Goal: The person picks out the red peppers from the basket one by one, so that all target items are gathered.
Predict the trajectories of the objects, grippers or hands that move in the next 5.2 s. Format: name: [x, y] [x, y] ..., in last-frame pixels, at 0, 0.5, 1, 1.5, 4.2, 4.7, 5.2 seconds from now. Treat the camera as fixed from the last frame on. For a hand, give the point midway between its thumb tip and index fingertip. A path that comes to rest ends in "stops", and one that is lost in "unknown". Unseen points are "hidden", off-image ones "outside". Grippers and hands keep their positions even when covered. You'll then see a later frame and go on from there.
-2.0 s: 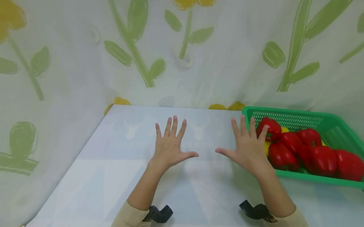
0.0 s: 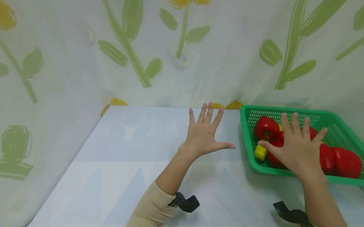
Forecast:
left hand: [227, 127] [242, 130] [254, 136] [261, 141] [262, 151] [260, 148] [259, 148]
right hand: [272, 129] [286, 131] [309, 133] [330, 140] unknown

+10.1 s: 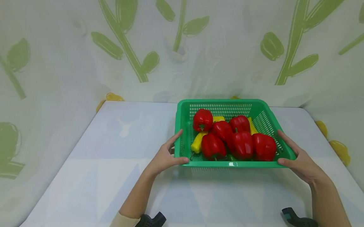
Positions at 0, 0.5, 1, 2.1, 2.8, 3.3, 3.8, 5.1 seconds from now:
red bell pepper: [242, 146] [242, 146] [242, 146] [242, 146] [242, 146] [243, 145] [244, 145] [235, 140]
left hand: [184, 143] [177, 138] [178, 124] [219, 123] [243, 132] [247, 139] [246, 143] [237, 137]

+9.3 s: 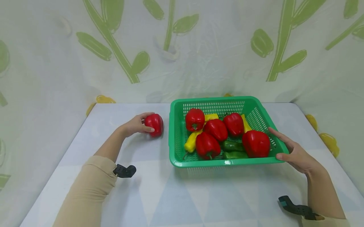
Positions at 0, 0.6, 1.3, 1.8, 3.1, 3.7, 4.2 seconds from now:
red bell pepper: [154, 125] [158, 121] [159, 118] [161, 121] stops
left hand: [153, 122] [155, 117] [154, 113] [152, 106] [187, 109] [194, 113] [196, 115]

